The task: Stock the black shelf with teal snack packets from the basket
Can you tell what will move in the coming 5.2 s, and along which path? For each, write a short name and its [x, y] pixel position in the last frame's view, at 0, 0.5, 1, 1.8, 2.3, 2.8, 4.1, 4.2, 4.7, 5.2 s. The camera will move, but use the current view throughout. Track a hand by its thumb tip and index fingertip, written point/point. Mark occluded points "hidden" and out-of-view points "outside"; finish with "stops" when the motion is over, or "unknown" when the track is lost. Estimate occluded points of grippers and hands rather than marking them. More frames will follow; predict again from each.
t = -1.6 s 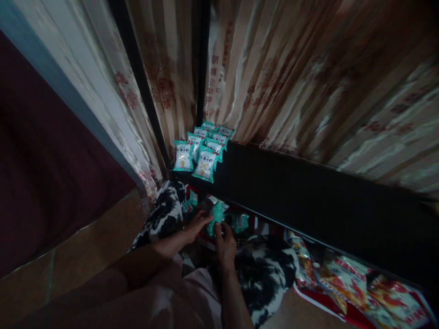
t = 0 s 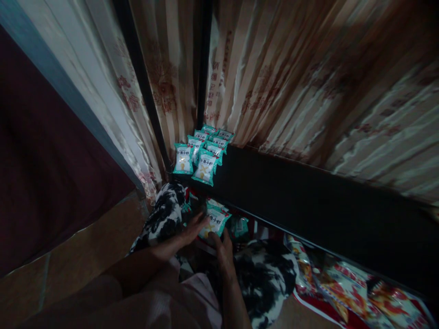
teal snack packet: [215, 222] [216, 220] [223, 211] [240, 189] [243, 179] [244, 168] [242, 149] [242, 149] [243, 148] [240, 146]
left hand: [211, 218]/[211, 213] [212, 214]/[213, 212] [218, 205]/[219, 207] [232, 192]/[228, 185] [235, 186]/[232, 177] [234, 182]/[235, 170] [238, 158]/[238, 152] stops
right hand: [213, 232]/[215, 225] [214, 232]/[219, 220] [221, 224]/[224, 217] [241, 198]/[241, 198] [244, 186]/[243, 191] [245, 174]/[246, 179] [244, 152]/[244, 158] [244, 152]/[244, 157] [246, 151]/[245, 156] [243, 150]/[249, 147]

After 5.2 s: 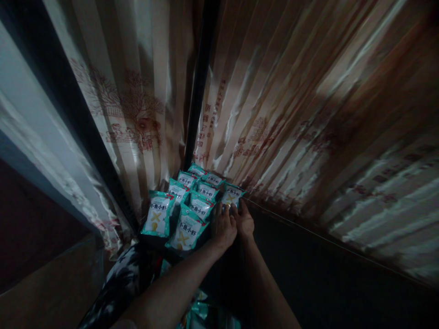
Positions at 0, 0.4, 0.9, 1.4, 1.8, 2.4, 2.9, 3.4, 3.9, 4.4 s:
teal snack packet: hidden hidden hidden hidden hidden hidden hidden [176, 313] outside outside
left hand: [230, 217]/[229, 206] [229, 218]/[228, 206] [230, 230]/[232, 219] [226, 270]/[233, 260] [222, 311]/[229, 291] outside outside [184, 317]/[184, 308] [188, 321]/[183, 298] [180, 321]/[182, 311]
right hand: [234, 206]/[240, 200] [233, 206]/[239, 200] [238, 218]/[241, 213] [235, 255]/[233, 245] [229, 290]/[224, 272] outside/[200, 314] outside outside/[197, 321] outside/[196, 318] outside/[210, 322]

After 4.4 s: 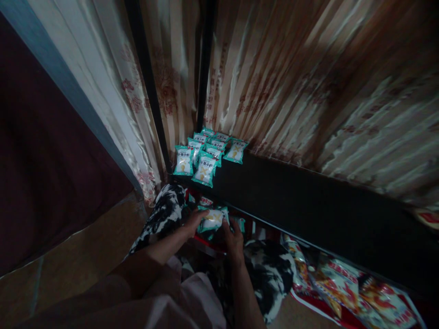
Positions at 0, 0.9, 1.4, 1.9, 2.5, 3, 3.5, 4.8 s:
teal snack packet: [213, 219] [214, 225] [218, 218] [227, 222] [228, 217] stops
left hand: [210, 211]/[210, 210] [206, 226]/[212, 218] [212, 230]/[217, 208] [215, 225]/[223, 210] [220, 228]/[227, 212] [223, 235]/[231, 217] [220, 219]/[221, 206] [217, 211]/[222, 210]

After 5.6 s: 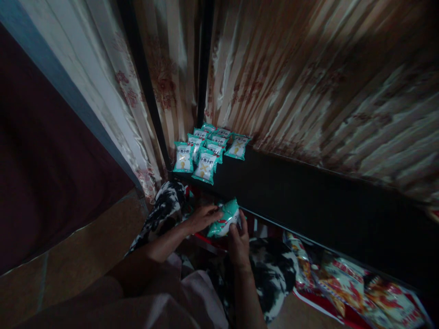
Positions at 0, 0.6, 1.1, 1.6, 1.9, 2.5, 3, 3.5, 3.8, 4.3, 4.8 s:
teal snack packet: [225, 219] [229, 213] [232, 205] [240, 185] [243, 175] [245, 164] [243, 154] [240, 150] stops
left hand: [223, 214]/[223, 216] [223, 220]/[219, 205] [222, 209]/[224, 199] [230, 192]/[230, 184] [232, 183]/[231, 175] [234, 181]/[234, 170] [236, 173]/[234, 163] stops
right hand: [234, 222]/[240, 211] [236, 222]/[240, 213] [230, 219]/[235, 210] [242, 199]/[248, 192] [242, 190]/[251, 182] [243, 176]/[251, 172] [242, 166]/[250, 162] [240, 161]/[246, 156] [240, 160]/[245, 156] [239, 161]/[244, 157] [240, 164]/[247, 160]

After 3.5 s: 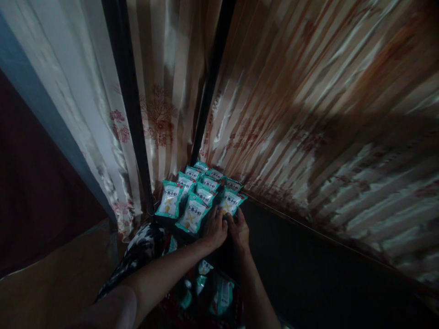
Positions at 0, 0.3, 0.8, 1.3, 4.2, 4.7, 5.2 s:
teal snack packet: hidden hidden hidden hidden [197, 286] [199, 297] [200, 303]
left hand: [224, 222]/[223, 210] [224, 221]/[223, 209] [224, 221]/[222, 209] [224, 226]/[224, 211] [187, 297]/[193, 280] [180, 301]/[195, 286] [181, 293]/[192, 280]
right hand: [230, 214]/[236, 207] [229, 212]/[235, 206] [228, 212]/[234, 206] [229, 217]/[236, 211] [205, 307]/[211, 286] unknown

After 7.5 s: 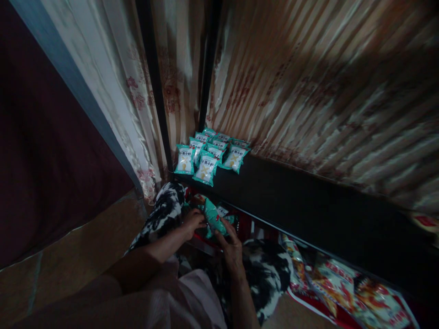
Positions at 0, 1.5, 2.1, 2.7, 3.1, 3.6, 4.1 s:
teal snack packet: [213, 218] [208, 225] [210, 225] [213, 220] [221, 217] [229, 205] [236, 189]
left hand: [207, 217]/[203, 215] [208, 215]/[208, 216] [209, 215]/[210, 213] [212, 213]/[211, 210] [217, 215]/[214, 207] [222, 207]/[220, 196] [227, 197]/[224, 186]
right hand: [218, 231]/[220, 220] [215, 230]/[218, 222] [219, 229]/[217, 225] [216, 230]/[221, 222] [223, 229]/[226, 221] [224, 217]/[228, 212] [233, 199]/[236, 196]

